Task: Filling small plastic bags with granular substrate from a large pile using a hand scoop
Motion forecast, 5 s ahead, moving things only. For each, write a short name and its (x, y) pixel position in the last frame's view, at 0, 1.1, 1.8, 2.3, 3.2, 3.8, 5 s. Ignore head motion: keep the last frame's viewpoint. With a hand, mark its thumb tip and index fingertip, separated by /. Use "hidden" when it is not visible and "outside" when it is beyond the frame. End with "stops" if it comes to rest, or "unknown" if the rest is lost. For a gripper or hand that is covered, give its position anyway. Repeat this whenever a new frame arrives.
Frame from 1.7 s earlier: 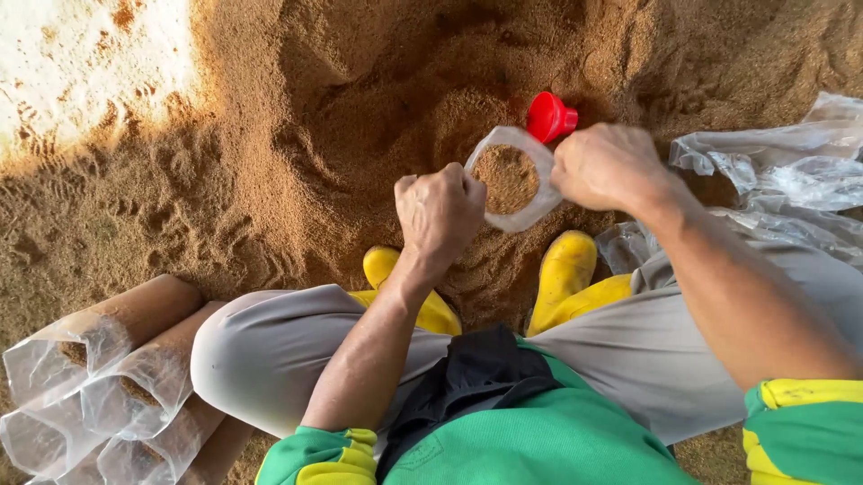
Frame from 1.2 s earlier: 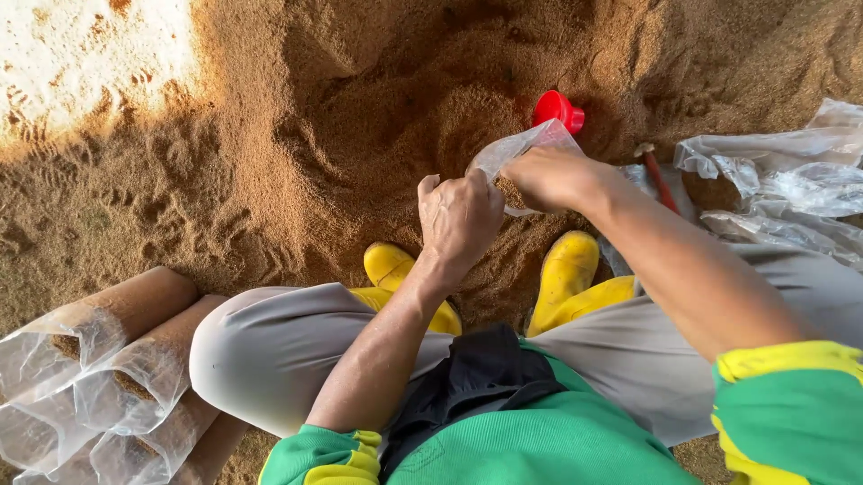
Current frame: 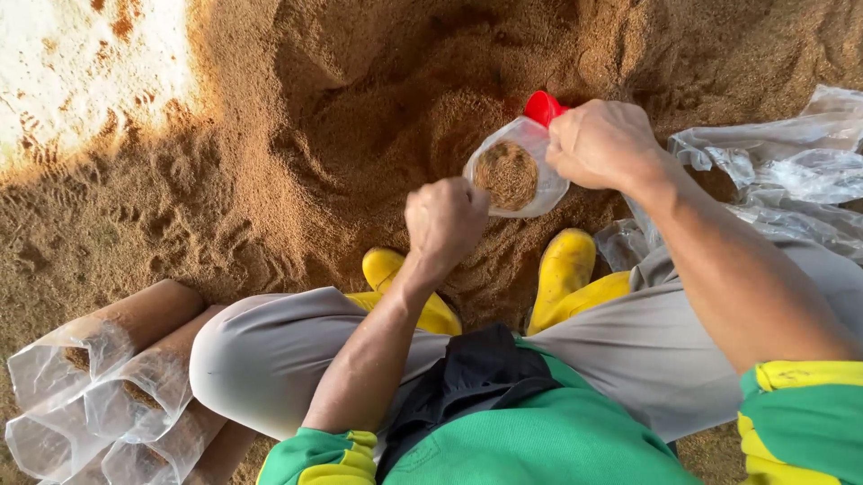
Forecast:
clear plastic bag of substrate: (514, 171) (514, 171) (517, 174) (505, 167) (497, 180) (511, 173) (511, 173)
left hand: (468, 194)/(470, 216) (478, 203)/(486, 212) (469, 193)/(469, 214) (468, 190)/(470, 202) (450, 163)/(457, 150) (452, 68)/outside (461, 201)/(433, 167)
right hand: (557, 147)/(569, 161) (521, 176)/(516, 189) (559, 151)/(569, 150) (513, 181)/(514, 198) (528, 181)/(504, 144) (529, 132)/(437, 63) (533, 135)/(557, 109)

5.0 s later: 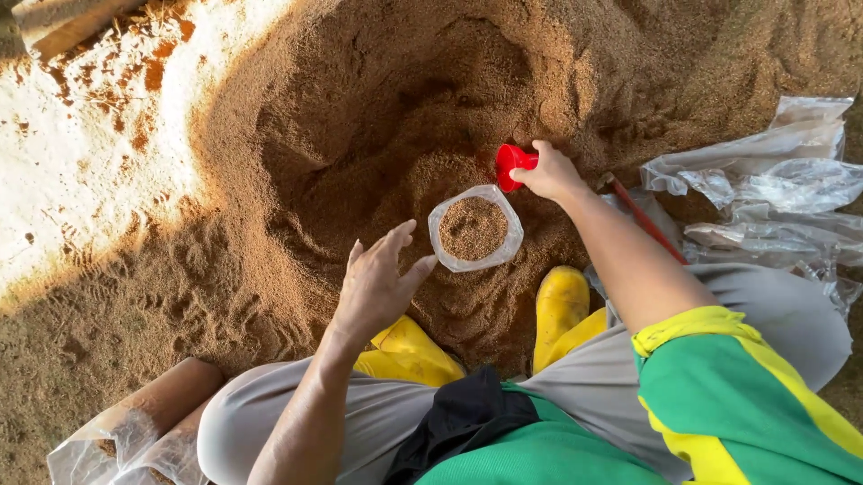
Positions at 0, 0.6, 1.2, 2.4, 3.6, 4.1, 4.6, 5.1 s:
red plastic funnel scoop: (514, 166) (630, 64) (567, 85) (494, 184) (453, 214) (530, 136) (471, 195) (471, 195)
left hand: (433, 258)/(408, 226) (437, 259)/(414, 221) (446, 259)/(422, 217) (442, 235)/(442, 204) (439, 236)/(432, 199) (428, 229)/(416, 243) (434, 243)/(431, 264) (431, 249)/(432, 264)
right hand: (511, 176)/(533, 148) (618, 93)/(657, 67) (571, 81)/(581, 85) (528, 184)/(517, 165) (480, 232)/(484, 186) (554, 154)/(585, 126) (480, 244)/(457, 249) (477, 225)/(463, 233)

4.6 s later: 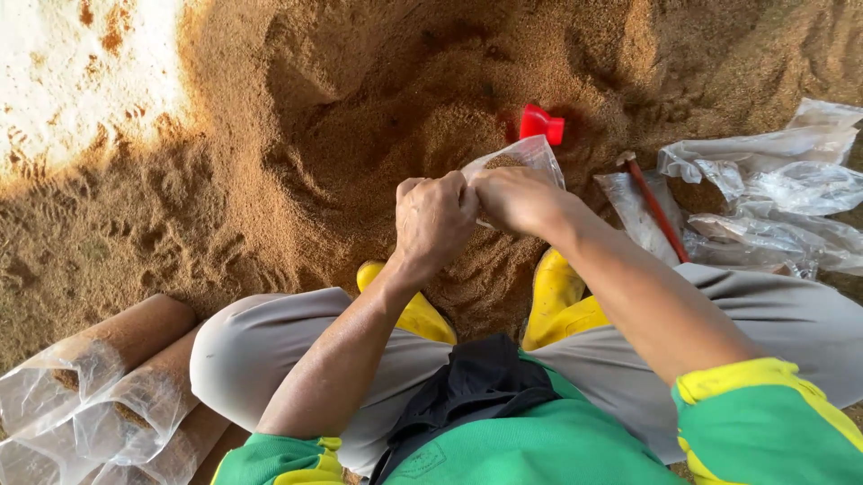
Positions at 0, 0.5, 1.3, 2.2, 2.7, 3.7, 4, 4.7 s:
clear plastic bag of substrate: (515, 172) (507, 167) (502, 193) (505, 166) (500, 177) (510, 164) (503, 171) (505, 179)
left hand: (471, 188)/(464, 210) (467, 194)/(466, 210) (455, 187)/(454, 200) (467, 193)/(466, 208) (473, 209)/(460, 231) (458, 189)/(461, 202) (460, 189)/(461, 202) (460, 182)/(454, 186)
right hand: (516, 197)/(488, 200) (508, 180)/(489, 189) (555, 182)/(567, 200) (493, 176)/(494, 193) (521, 134)/(532, 125) (491, 178)/(488, 188) (512, 165)/(506, 173) (558, 181)/(562, 191)

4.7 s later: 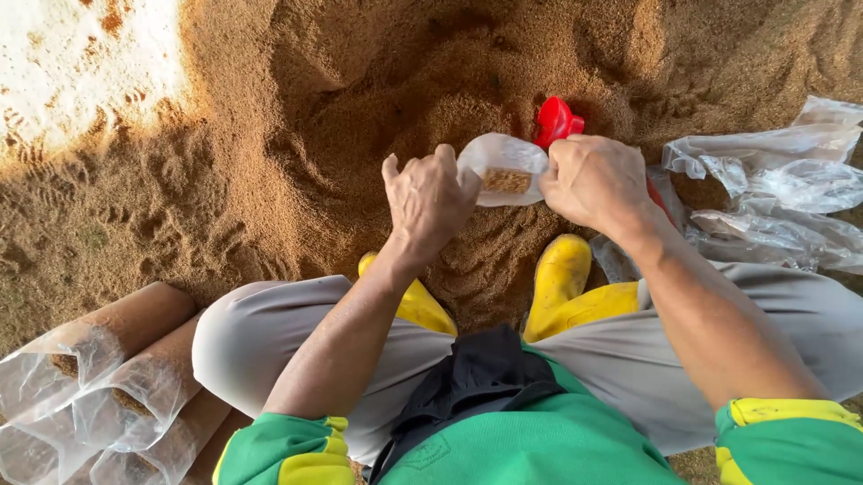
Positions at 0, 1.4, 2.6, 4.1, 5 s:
clear plastic bag of substrate: (504, 172) (515, 164) (523, 184) (515, 181) (518, 178)
left hand: (461, 174)/(454, 178) (479, 181)/(483, 198) (481, 175)/(476, 184) (472, 186)/(471, 188) (484, 191)/(474, 207)
right hand: (558, 174)/(561, 185) (531, 165)/(516, 171) (509, 193)/(512, 205) (557, 177)/(562, 196) (534, 194)/(514, 199)

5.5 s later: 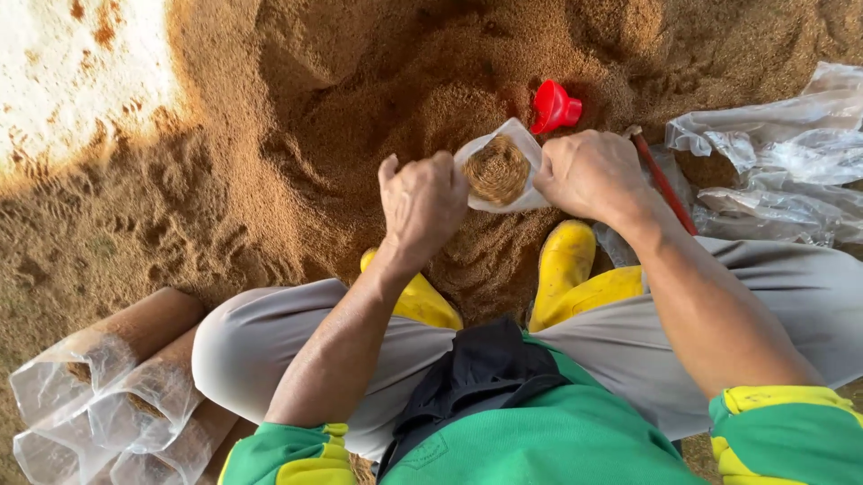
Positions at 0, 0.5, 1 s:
clear plastic bag of substrate: (500, 168) (480, 161) (473, 158)
left hand: (450, 174)/(450, 185) (431, 176)/(437, 177) (424, 178)/(438, 185)
right hand: (544, 174)/(554, 183) (494, 175)/(488, 187) (465, 165)/(455, 172)

